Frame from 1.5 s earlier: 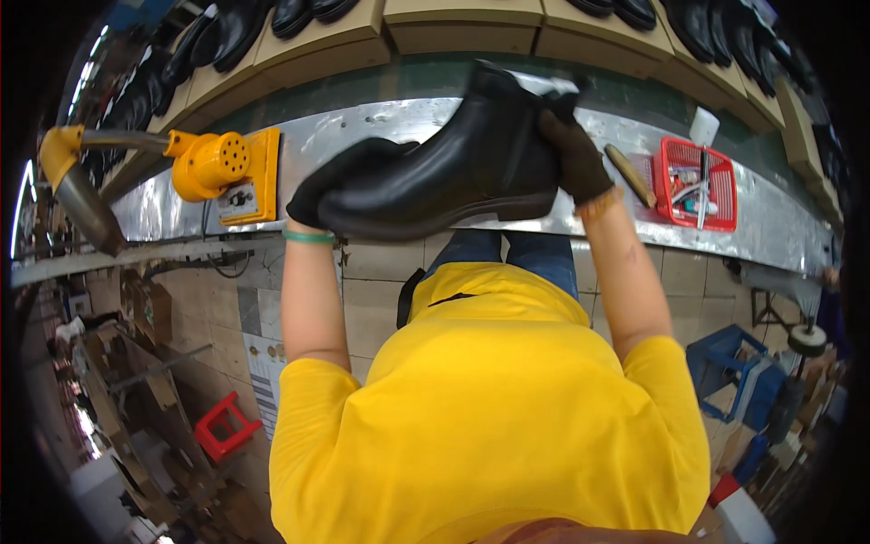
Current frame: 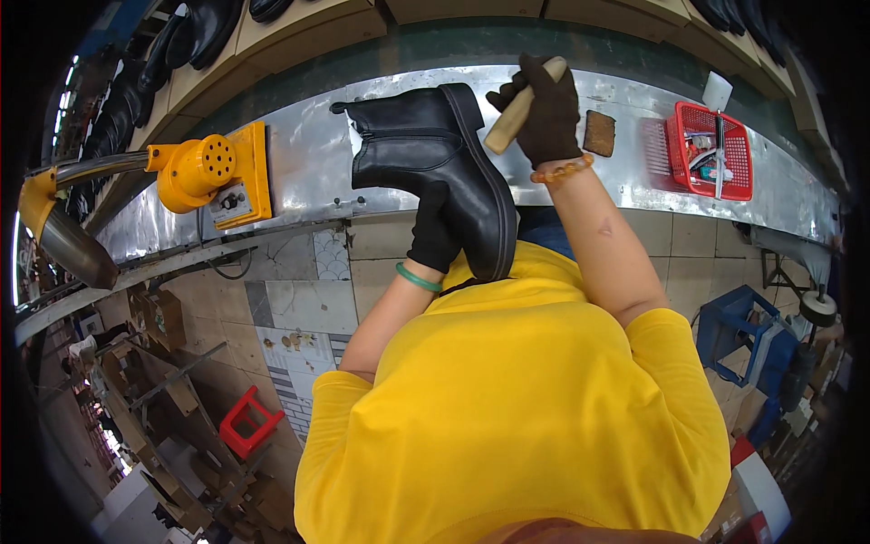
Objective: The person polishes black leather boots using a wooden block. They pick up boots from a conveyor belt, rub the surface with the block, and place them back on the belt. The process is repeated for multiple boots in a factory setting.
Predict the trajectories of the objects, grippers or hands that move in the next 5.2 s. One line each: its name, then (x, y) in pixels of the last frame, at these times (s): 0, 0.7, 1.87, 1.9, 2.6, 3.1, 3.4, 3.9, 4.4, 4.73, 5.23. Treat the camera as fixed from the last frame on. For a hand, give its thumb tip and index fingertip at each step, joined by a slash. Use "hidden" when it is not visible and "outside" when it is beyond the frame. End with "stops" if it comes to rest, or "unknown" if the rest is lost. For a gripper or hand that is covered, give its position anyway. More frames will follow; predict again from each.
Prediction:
black leather ankle boot: (442, 160) (430, 162) (439, 162) (438, 161) (446, 119) (505, 154) (513, 173) (487, 165) (493, 117) (548, 86) (534, 47)
long wooden polishing stick: (525, 105) (485, 100) (498, 108) (498, 106) (570, 114) (587, 137) (580, 155) (579, 161) (577, 183) (579, 192) (582, 207)
left hand: (435, 182)/(456, 166) (435, 188)/(461, 178) (441, 184)/(462, 172) (439, 184)/(461, 171) (457, 196)/(459, 163) (447, 165)/(435, 109) (453, 190)/(473, 133) (408, 189)/(382, 157) (432, 106)/(399, 57) (528, 44)/outside outside
right hand: (524, 61)/(530, 67) (453, 82)/(473, 79) (485, 69)/(497, 78) (485, 69)/(497, 77) (545, 63)/(527, 58) (556, 84)/(533, 79) (538, 124)/(537, 108) (551, 131)/(545, 117) (560, 138)/(550, 125) (551, 159)/(552, 143) (571, 152)/(555, 146)

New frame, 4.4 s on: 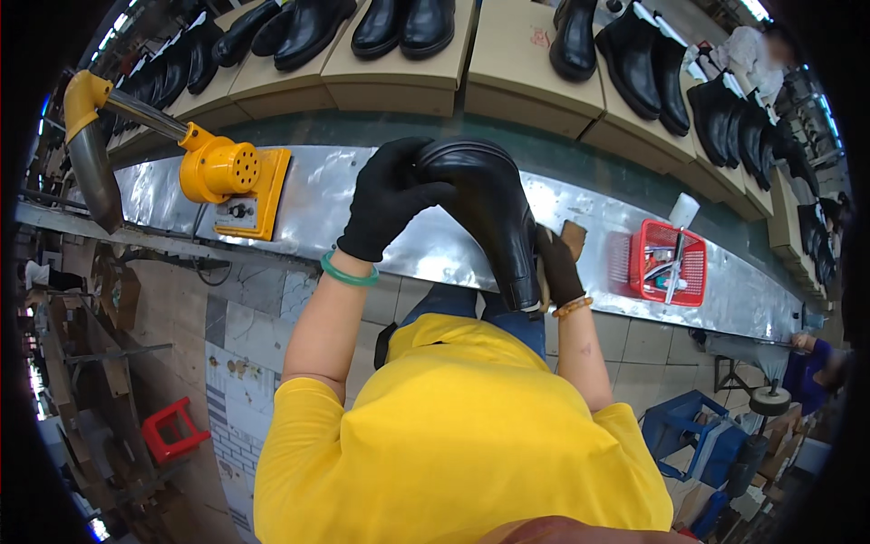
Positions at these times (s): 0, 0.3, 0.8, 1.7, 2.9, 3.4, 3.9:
black leather ankle boot: (487, 211) (537, 195) (556, 164) (564, 25) (588, 35) stops
long wooden polishing stick: (541, 279) (540, 287) (539, 299) (584, 274) (581, 280) (602, 360) (737, 337)
left hand: (443, 190)/(429, 143) (528, 158)/(508, 108) (495, 93)/(484, 71) (507, 54)/(500, 40) (536, 208)/(533, 177) stops
right hand: (535, 238)/(530, 226) (524, 255)/(527, 242) (542, 252)/(529, 245) (581, 259)/(577, 247) (585, 251)/(583, 241) (595, 340)/(589, 343) (748, 308)/(761, 309)

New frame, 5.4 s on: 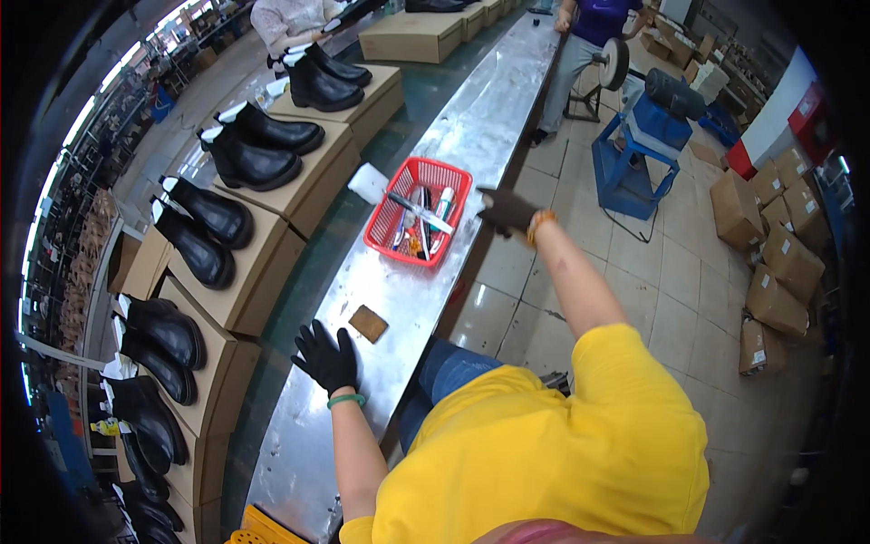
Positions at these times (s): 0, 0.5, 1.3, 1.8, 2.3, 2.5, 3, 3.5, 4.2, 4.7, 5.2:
long wooden polishing stick: (506, 220) (414, 301) (393, 319) (388, 330) (384, 335) (383, 336) (381, 338) (380, 339) (378, 340) (387, 332) (384, 338)
left hand: (341, 332)/(313, 322) (319, 339)/(296, 337) (312, 344)/(294, 345) (315, 348)/(294, 346) (313, 351)/(289, 349) (314, 352)/(288, 348) (313, 355)/(287, 352) (315, 357)/(287, 354) (319, 366)/(289, 362) (269, 395)/(257, 395) (174, 452)/(170, 450)
right hand: (478, 213)/(476, 198) (385, 298)/(380, 287) (380, 325)/(372, 312) (381, 333)/(381, 328) (379, 338)/(379, 332) (380, 338)/(380, 332) (378, 339)/(378, 334) (379, 340)/(380, 334) (378, 341)/(378, 336) (380, 336)/(380, 331) (379, 339)/(375, 341)

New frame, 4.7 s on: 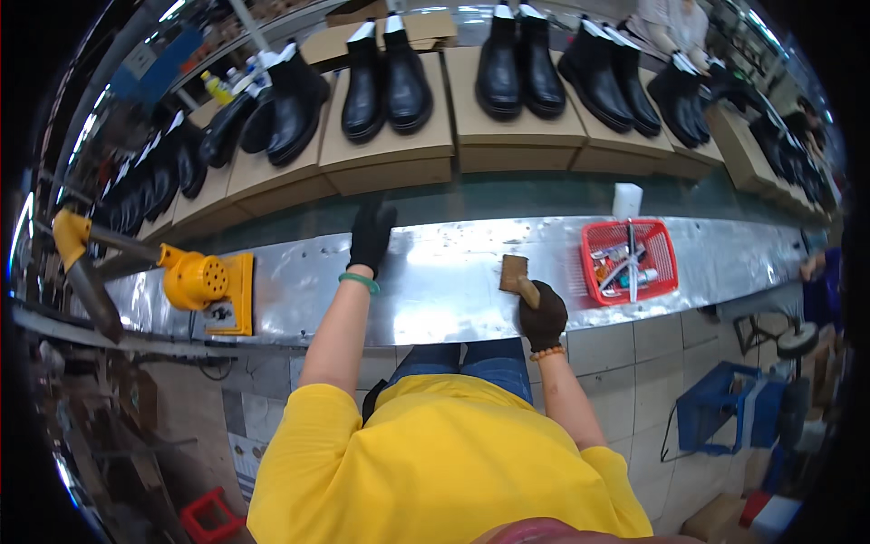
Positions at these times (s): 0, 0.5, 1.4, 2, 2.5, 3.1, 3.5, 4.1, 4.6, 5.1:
black leather ankle boot: (258, 125) (258, 125) (258, 63) (255, 50) (376, 137) (498, 254) (516, 253) (521, 262) (494, 255) (483, 258)
long wooden polishing stick: (530, 294) (522, 295) (525, 294) (521, 290) (535, 271) (579, 277) (580, 307) (580, 340) (571, 369) (564, 322)
left hand: (388, 214)/(376, 201) (250, 152)/(248, 147) (237, 72)/(235, 70) (203, 152)/(207, 140) (318, 224)/(281, 203) (375, 219)/(392, 205) (417, 179)/(439, 170) (473, 191)/(473, 168) (465, 233)/(470, 172) (446, 221)/(454, 181)
right hand: (524, 290)/(527, 287) (518, 290)/(514, 287) (518, 290)/(518, 292) (518, 291)/(523, 290) (520, 268)/(517, 261) (585, 267)/(560, 245) (575, 300)/(556, 281) (548, 332)/(550, 307) (559, 355)/(562, 343) (544, 323)/(541, 302)

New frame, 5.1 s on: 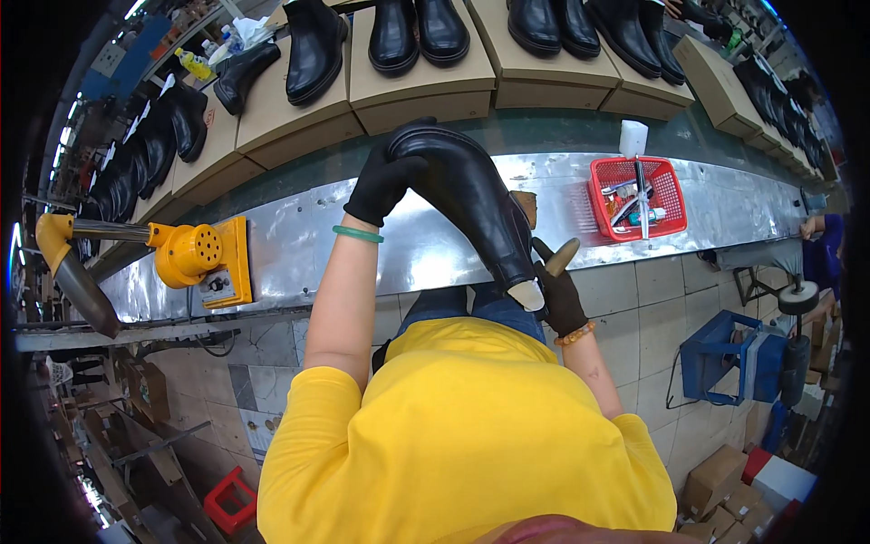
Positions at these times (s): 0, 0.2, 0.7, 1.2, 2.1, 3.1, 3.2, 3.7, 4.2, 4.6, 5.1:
black leather ankle boot: (469, 201) (463, 201) (468, 211) (484, 218) (461, 199) (293, 185) (308, 189) (379, 210) (446, 231) stops
long wooden polishing stick: (557, 264) (554, 258) (564, 261) (581, 256) (522, 234) (532, 229) (532, 229) (547, 206) (516, 206) (501, 201) (558, 218)
left hand: (422, 165)/(428, 124) (413, 156)/(419, 123) (378, 188)/(396, 155) (397, 219)/(405, 180) (427, 205)/(415, 161) (314, 199)/(335, 165) unknown
right hand: (536, 265)/(533, 244) (534, 259)/(527, 237) (536, 262)/(536, 233) (550, 256)/(548, 234) (482, 244)/(476, 211) (515, 215)/(503, 207) (516, 216)/(504, 209) (544, 180)/(536, 179) (528, 166)/(519, 186) (481, 174)/(482, 196) (567, 186)/(563, 200)

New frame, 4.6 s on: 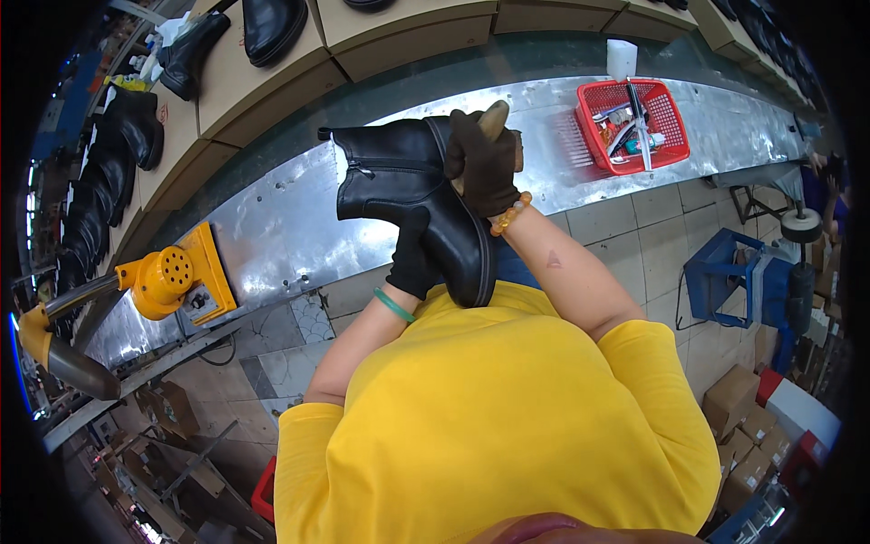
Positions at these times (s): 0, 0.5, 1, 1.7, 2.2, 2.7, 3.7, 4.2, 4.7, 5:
black leather ankle boot: (419, 190) (426, 195) (216, 103) outside outside stops
long wooden polishing stick: (481, 143) (548, 151) (572, 187) (575, 181) (572, 174) (570, 173) (671, 164) (537, 190) (533, 173) (532, 169)
left hand: (419, 209)/(446, 197) (414, 204)/(437, 189) (253, 119)/(238, 109) (249, 43)/(216, 36) (295, 84)/(255, 76) (387, 130)/(361, 113) (384, 131)/(358, 114) (381, 132)/(358, 117) stops
right hand: (453, 116)/(458, 140) (554, 115)/(551, 131) (560, 162)/(563, 168) (558, 165)/(557, 172) (558, 161)/(556, 170) (552, 161)/(553, 166) (652, 169)/(646, 144) (520, 178)/(520, 168) (519, 167)/(520, 158) (517, 167)/(521, 149)

